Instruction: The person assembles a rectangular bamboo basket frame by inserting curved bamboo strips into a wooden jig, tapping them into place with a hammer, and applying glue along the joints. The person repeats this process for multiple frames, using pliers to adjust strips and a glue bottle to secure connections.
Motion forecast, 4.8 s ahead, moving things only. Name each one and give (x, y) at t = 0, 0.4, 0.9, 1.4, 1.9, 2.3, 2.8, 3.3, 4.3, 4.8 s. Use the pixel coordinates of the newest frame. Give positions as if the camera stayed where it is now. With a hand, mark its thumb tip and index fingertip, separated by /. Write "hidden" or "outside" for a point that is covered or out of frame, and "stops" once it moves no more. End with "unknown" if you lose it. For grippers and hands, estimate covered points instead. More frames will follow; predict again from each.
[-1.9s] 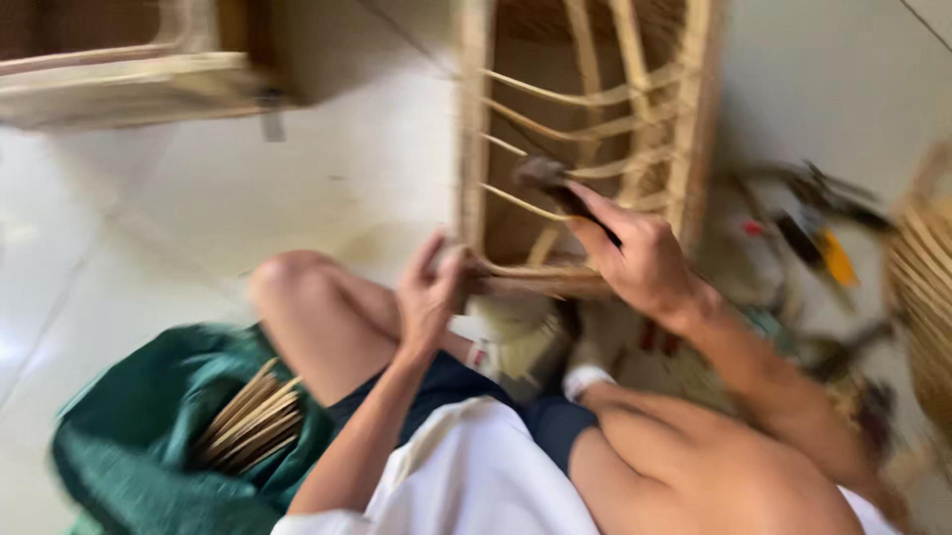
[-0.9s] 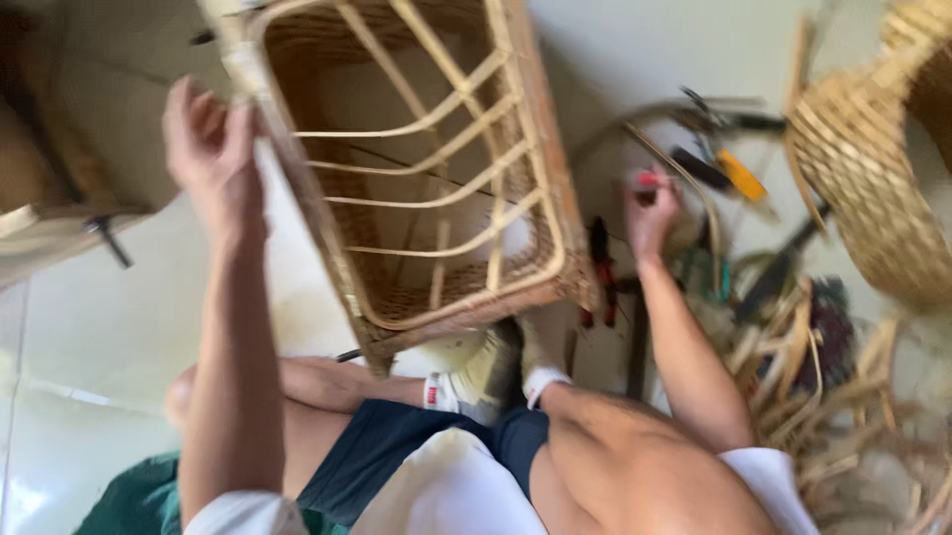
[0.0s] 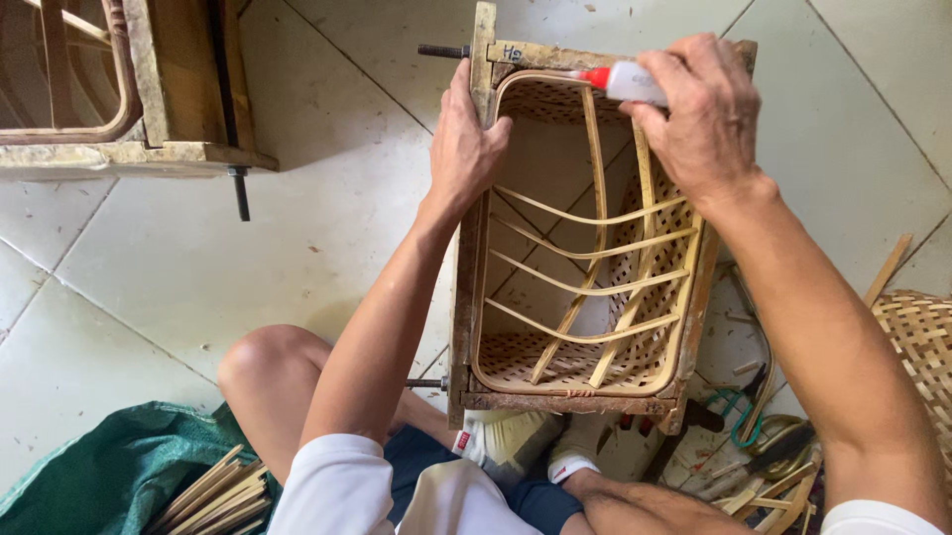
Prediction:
wooden jig with woven bamboo basket: (588, 230) (589, 229) (591, 229) (596, 235) (592, 235) (591, 235) (579, 236) (576, 230) (563, 227) (566, 230)
small white glue bottle with red cap: (628, 82) (617, 74) (627, 72) (638, 87) (672, 93) (679, 91) (717, 93) (757, 96) (758, 240) (752, 226)
left hand: (503, 120)/(456, 56) (502, 120)/(459, 55) (499, 123)/(456, 55) (499, 125)/(460, 56) (492, 123)/(458, 56) (489, 120)/(452, 54) (479, 120)/(461, 50) (472, 116)/(452, 50) (458, 112)/(440, 52) (465, 112)/(451, 52)
right hand: (632, 109)/(645, 68) (625, 97)/(638, 62) (634, 91)/(648, 62) (643, 98)/(655, 74) (673, 105)/(684, 82) (678, 100)/(691, 79) (702, 100)/(713, 88) (731, 100)/(745, 95) (708, 224)/(690, 228) (712, 207)/(696, 222)

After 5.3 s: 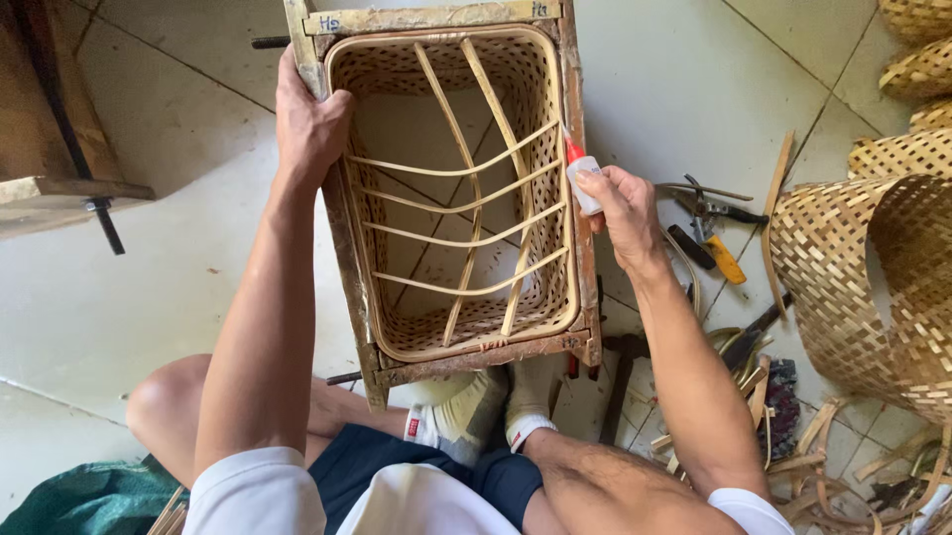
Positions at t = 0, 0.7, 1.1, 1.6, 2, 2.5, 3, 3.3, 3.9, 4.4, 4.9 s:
wooden jig with woven bamboo basket: (454, 193) (445, 187) (442, 183) (441, 180) (438, 179) (445, 182) (459, 195) (460, 196) (463, 200) (468, 199) (474, 198)
small white glue bottle with red cap: (585, 180) (586, 245) (585, 272) (590, 327) (586, 324) (590, 376) (595, 337) (597, 334) (603, 330) (572, 333) (554, 334)
left hand: (335, 97)/(308, 41) (328, 89)/(307, 36) (324, 87)/(303, 34) (319, 83)/(305, 53) (316, 81)/(308, 82) (320, 74)/(308, 95) (397, 361)/(355, 307) unknown
right hand: (586, 177)/(582, 193) (586, 245)/(580, 252) (585, 268)/(580, 279) (591, 327)/(585, 332) (587, 322)/(584, 331) (585, 379)/(585, 375) (600, 355)/(603, 321) (604, 350)/(605, 318) (611, 340)/(610, 314) (580, 345)/(578, 317) (559, 345)/(558, 316)

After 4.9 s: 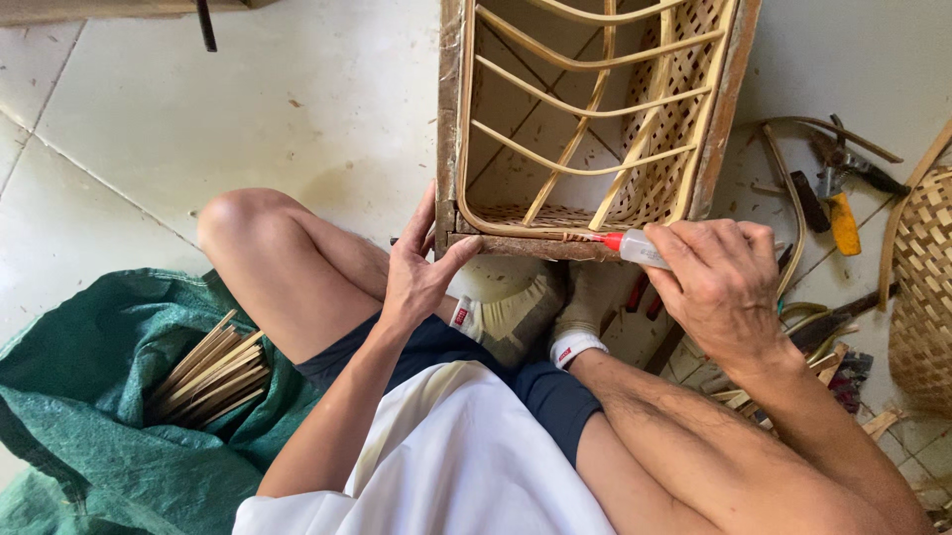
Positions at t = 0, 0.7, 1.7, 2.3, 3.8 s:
wooden jig with woven bamboo basket: (592, 74) (598, 73) (609, 69) (608, 55) (621, 54)
small white glue bottle with red cap: (640, 247) (615, 243) (587, 203) (497, 120) outside
left hand: (475, 241)/(435, 179) (480, 243)/(439, 179) (467, 232)/(448, 183) (467, 208)/(453, 176) (470, 222)/(459, 186)
right hand: (641, 262)/(652, 227) (618, 255)/(625, 222) (597, 222)/(594, 184) (517, 99)/(487, 87) outside

